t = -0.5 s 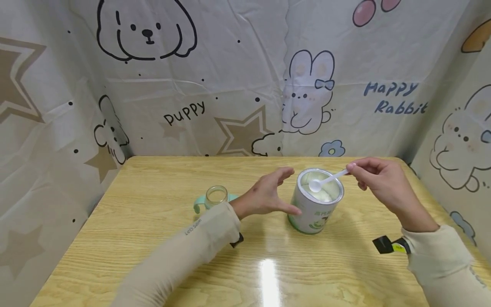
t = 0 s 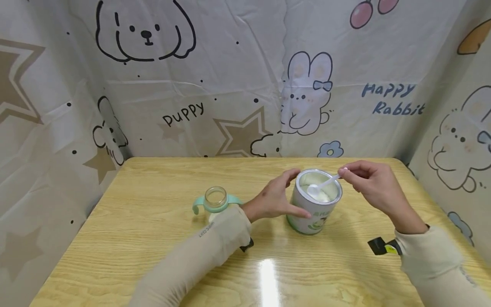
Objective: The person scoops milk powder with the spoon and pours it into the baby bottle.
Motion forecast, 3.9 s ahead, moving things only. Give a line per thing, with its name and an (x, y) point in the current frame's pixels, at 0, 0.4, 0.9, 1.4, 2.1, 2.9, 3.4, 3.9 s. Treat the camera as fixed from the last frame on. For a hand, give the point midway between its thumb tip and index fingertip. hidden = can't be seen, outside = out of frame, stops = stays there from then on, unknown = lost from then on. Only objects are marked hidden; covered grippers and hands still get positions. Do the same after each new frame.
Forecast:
white plastic measuring spoon: (326, 182) (323, 183) (317, 186) (313, 191) (317, 185) (331, 187) stops
right hand: (337, 172) (332, 173) (320, 180) (312, 188) (325, 171) (344, 174) stops

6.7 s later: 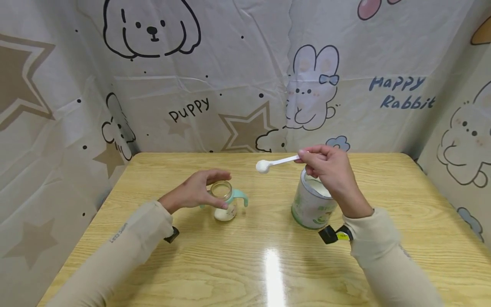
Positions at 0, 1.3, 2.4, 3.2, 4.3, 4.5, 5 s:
white plastic measuring spoon: (279, 161) (241, 175) (235, 184) (238, 184) (268, 169) (276, 166) (300, 161)
left hand: (230, 188) (230, 193) (230, 193) (230, 193) (241, 178) (245, 177) (257, 175)
right hand: (297, 153) (256, 167) (247, 182) (250, 181) (283, 161) (291, 159) (316, 156)

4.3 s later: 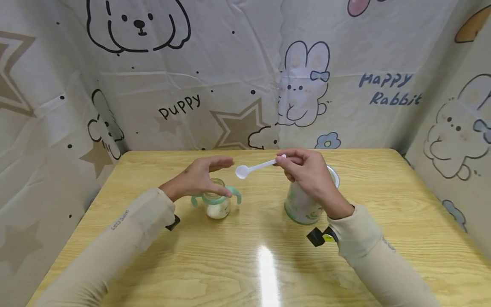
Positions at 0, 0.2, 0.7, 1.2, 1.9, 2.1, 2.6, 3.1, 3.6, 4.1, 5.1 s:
white plastic measuring spoon: (260, 166) (268, 163) (292, 158) (309, 158) (327, 161) (331, 162) (326, 169) (320, 173) (312, 174) (310, 178) (330, 172)
left hand: (233, 176) (237, 174) (250, 172) (267, 175) (283, 177) (288, 178) (300, 179) (306, 179) stops
right hand: (276, 158) (284, 156) (308, 153) (327, 152) (344, 155) (346, 156) (339, 163) (327, 168) (309, 171) (314, 169) (343, 164)

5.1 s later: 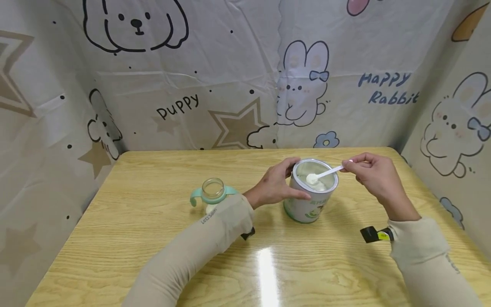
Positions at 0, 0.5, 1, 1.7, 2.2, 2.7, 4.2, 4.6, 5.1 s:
white plastic measuring spoon: (328, 171) (329, 167) (330, 160) (321, 154) (311, 153) (298, 153) (271, 156) (261, 157) (251, 158)
left hand: (304, 177) (300, 176) (288, 172) (276, 169) (267, 168) (256, 166) (231, 173) (222, 177) (218, 185)
right hand: (341, 163) (342, 161) (343, 154) (336, 147) (326, 146) (313, 145) (287, 148) (278, 148) (268, 150)

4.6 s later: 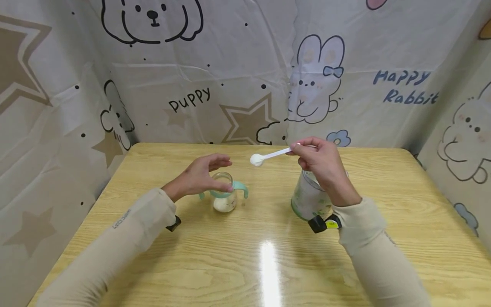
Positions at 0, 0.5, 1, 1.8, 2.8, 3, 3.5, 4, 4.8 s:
white plastic measuring spoon: (273, 154) (262, 155) (252, 159) (239, 169) (239, 176) (239, 176) (239, 177) (247, 169) (275, 155)
left hand: (232, 172) (229, 180) (228, 184) (228, 184) (228, 184) (227, 183) (228, 184) (230, 179) (244, 170)
right hand: (290, 146) (280, 147) (269, 151) (253, 161) (251, 175) (251, 175) (251, 176) (260, 168) (289, 153)

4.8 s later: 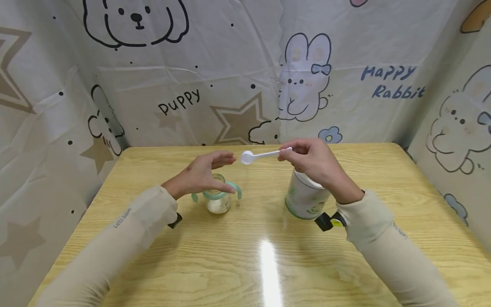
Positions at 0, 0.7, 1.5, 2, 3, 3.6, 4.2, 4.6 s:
white plastic measuring spoon: (265, 154) (294, 152) (325, 155) (325, 165) (319, 171) (317, 175) (314, 176) (312, 176)
left hand: (235, 171) (257, 169) (281, 174) (292, 174) (306, 173) stops
right hand: (279, 152) (308, 149) (337, 152) (331, 156) (321, 164) (320, 168) (311, 174) (311, 173)

